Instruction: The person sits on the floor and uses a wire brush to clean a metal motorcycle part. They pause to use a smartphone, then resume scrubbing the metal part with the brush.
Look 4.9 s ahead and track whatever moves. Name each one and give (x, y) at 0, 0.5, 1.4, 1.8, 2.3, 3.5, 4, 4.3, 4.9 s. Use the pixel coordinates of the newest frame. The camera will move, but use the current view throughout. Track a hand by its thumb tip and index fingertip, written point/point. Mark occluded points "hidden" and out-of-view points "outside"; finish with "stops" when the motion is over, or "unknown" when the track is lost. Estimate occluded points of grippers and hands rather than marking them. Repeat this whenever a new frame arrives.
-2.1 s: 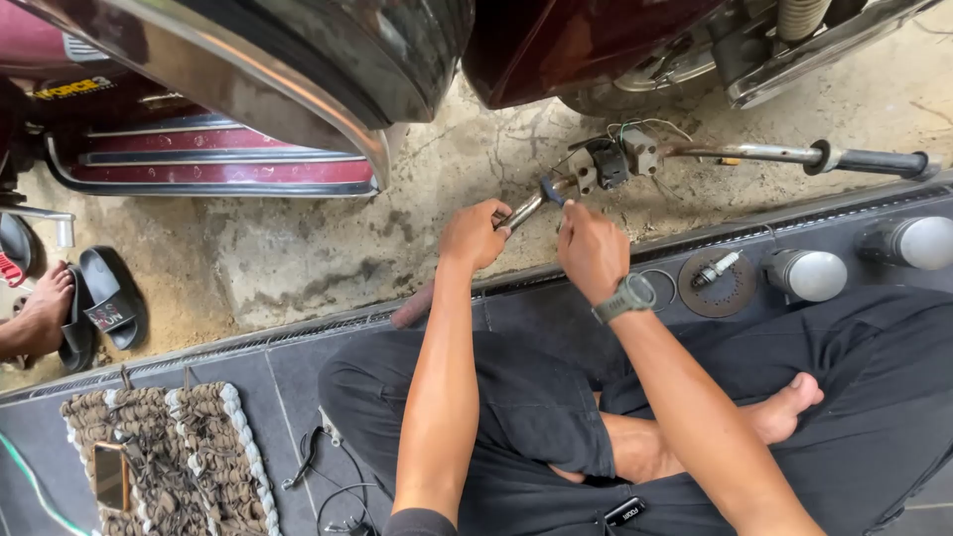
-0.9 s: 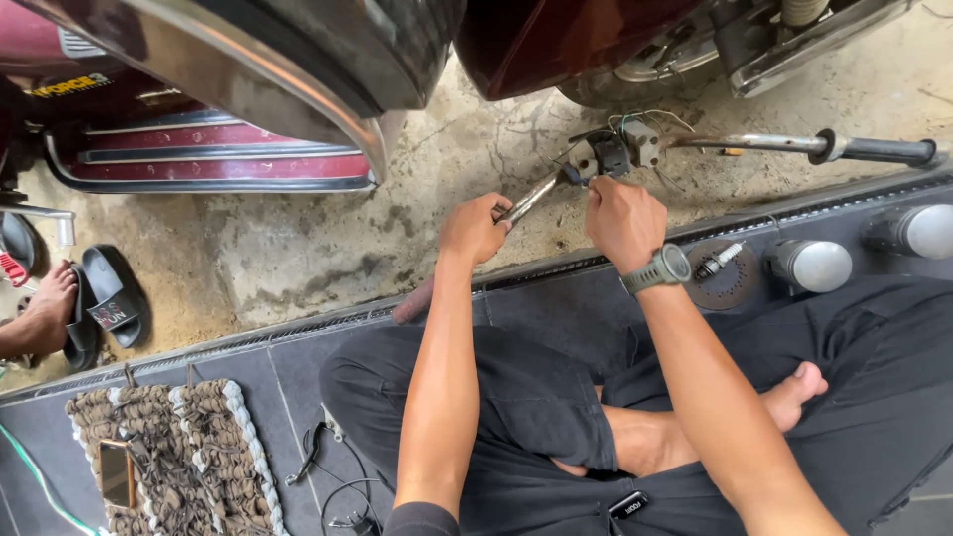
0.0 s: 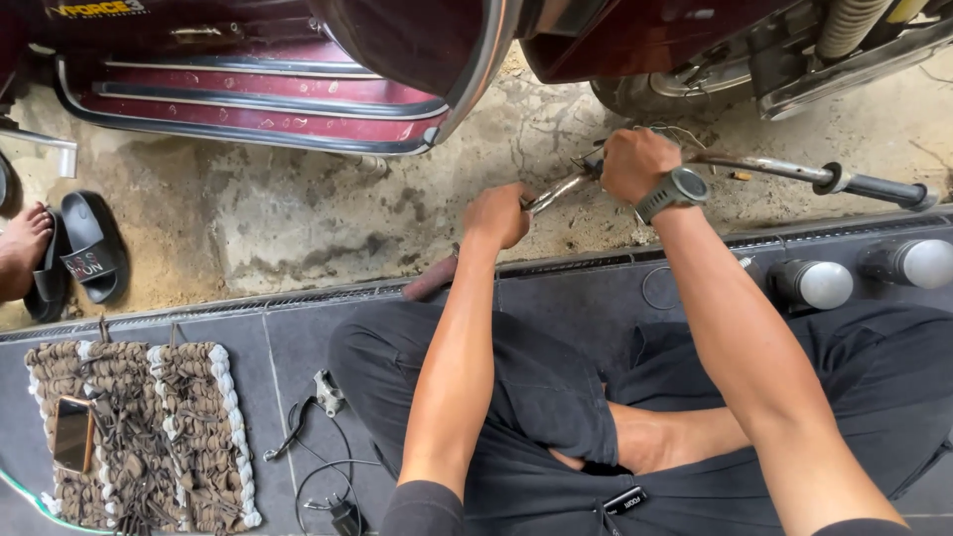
right hand: (615, 162)/(617, 177) (607, 160)/(615, 181) (607, 151)/(608, 172) (602, 167)/(599, 173) (608, 157)/(607, 170) (603, 163)/(602, 167) (593, 159)/(595, 167) (600, 161)/(601, 166) (602, 159)/(600, 166)

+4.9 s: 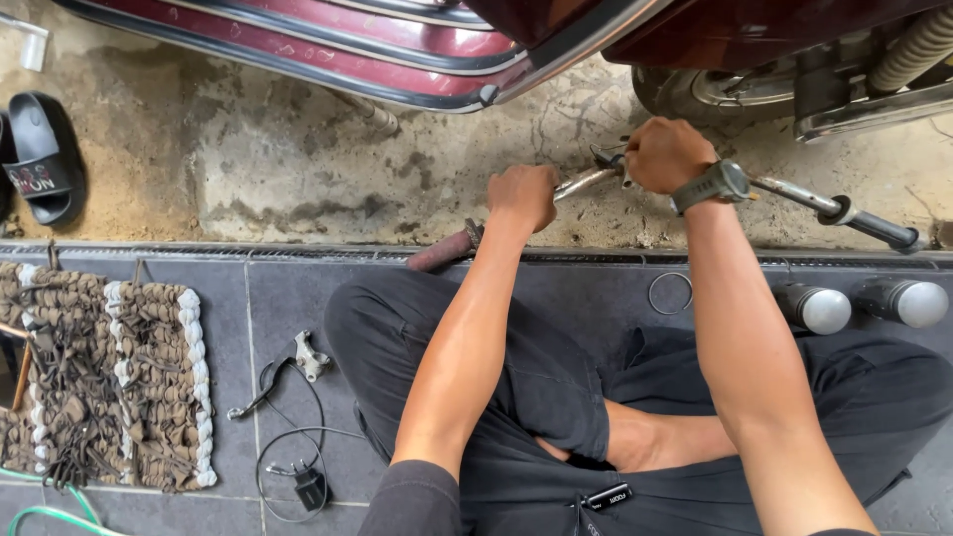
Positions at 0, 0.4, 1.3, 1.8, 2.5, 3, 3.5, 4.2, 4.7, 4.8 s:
small dark blue wire brush: (608, 159) (609, 157) (625, 167) (626, 160) (628, 165) (624, 177) (629, 173) (619, 180) (625, 174) (615, 182)
right hand: (630, 153)/(625, 161) (627, 164)/(624, 164) (648, 171)/(645, 171) (646, 172)/(643, 168) (647, 180)/(644, 179) (640, 198)/(638, 194) (643, 187)/(638, 183) (632, 203)/(627, 200) (638, 198)/(631, 195) (631, 205)/(624, 204)

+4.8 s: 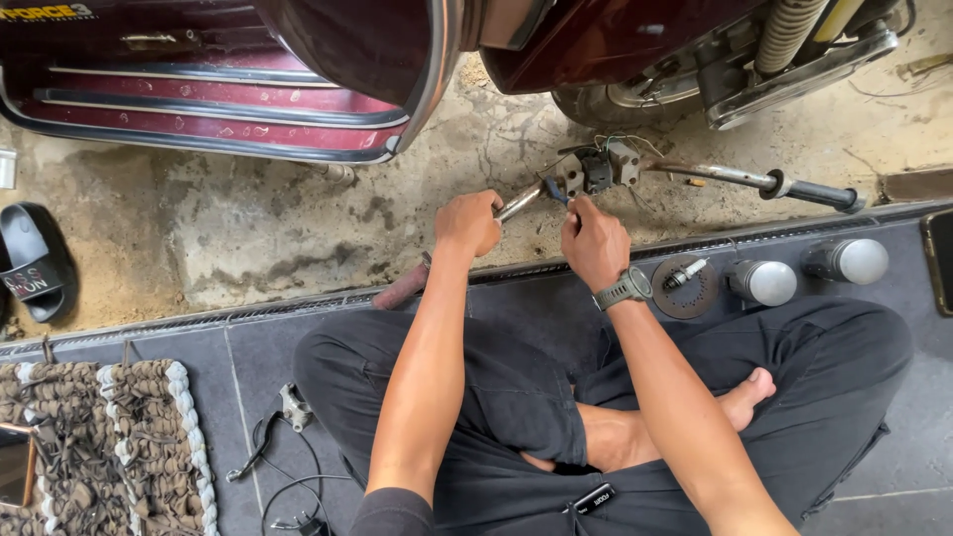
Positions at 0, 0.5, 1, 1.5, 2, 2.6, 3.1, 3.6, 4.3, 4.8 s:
left hand: (497, 221)/(497, 207) (496, 221)/(497, 205) (497, 221)/(497, 207) (497, 221)/(498, 205) (496, 222)/(497, 206) (491, 222)/(482, 204) (475, 230)/(465, 209) (486, 235)/(475, 216) (492, 233)/(485, 216) (492, 231)/(485, 216)

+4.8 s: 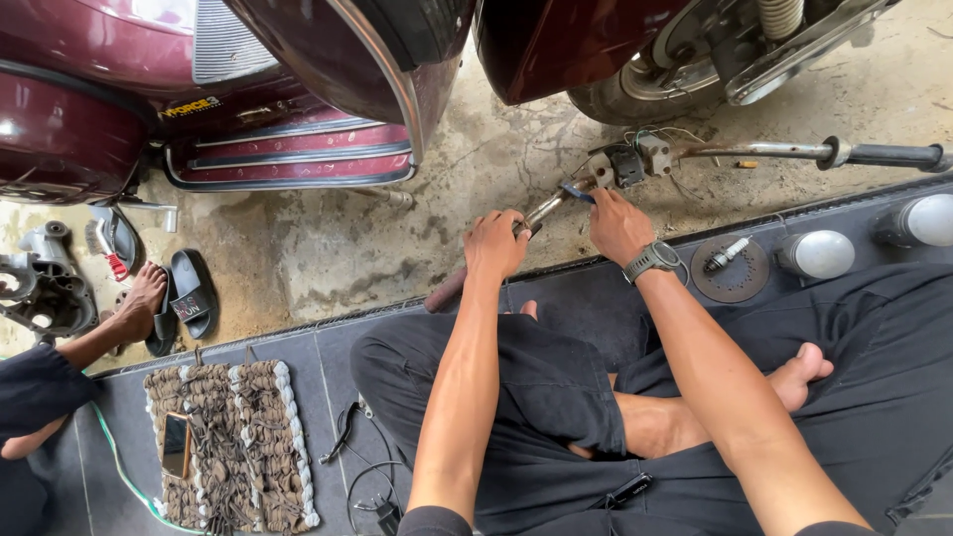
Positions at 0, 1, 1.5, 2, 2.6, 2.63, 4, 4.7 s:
small dark blue wire brush: (578, 194) (582, 196) (581, 197) (581, 194) (562, 208) stops
right hand: (596, 204)/(592, 196) (593, 203)/(591, 198) (593, 206)/(592, 189) (590, 204)/(591, 196) (579, 210)/(575, 204) stops

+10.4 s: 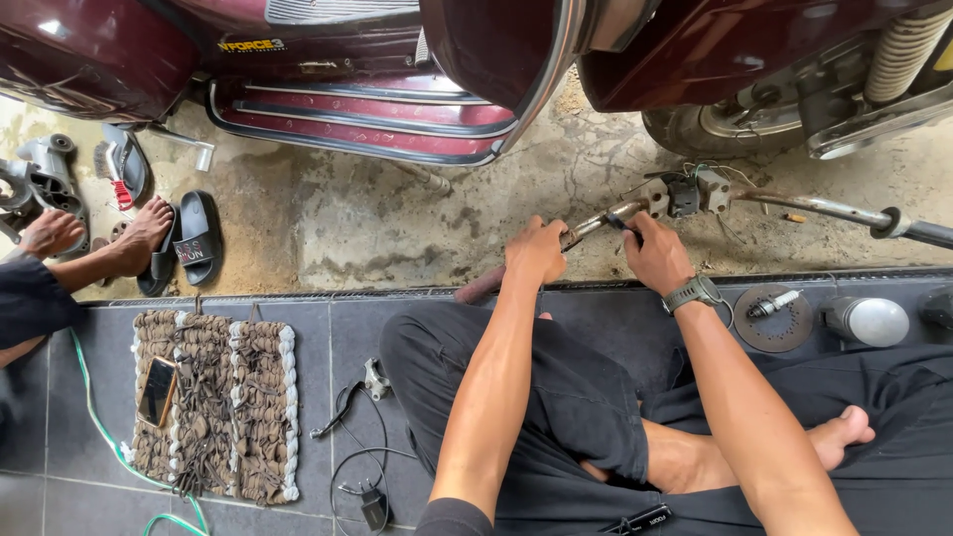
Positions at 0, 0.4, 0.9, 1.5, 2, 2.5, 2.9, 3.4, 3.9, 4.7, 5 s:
small dark blue wire brush: (618, 222) (617, 224) (614, 222) (622, 219) (620, 216) (617, 221) (628, 216) stops
left hand: (561, 255)/(562, 231) (563, 256)/(563, 231) (562, 255)/(561, 231) (561, 255)/(562, 231) (569, 246)/(561, 229) (582, 244)/(569, 227) (571, 256)/(559, 231) (561, 257)/(561, 232) stops
right hand: (628, 231)/(629, 227) (629, 229)/(627, 225) (627, 230)/(626, 226) (635, 227)/(633, 223) (635, 224)/(633, 220) (628, 229)/(627, 224) (640, 225)/(637, 221) (643, 223)/(640, 224) (645, 215)/(645, 217) (643, 218)/(642, 222) (639, 219)/(638, 221)

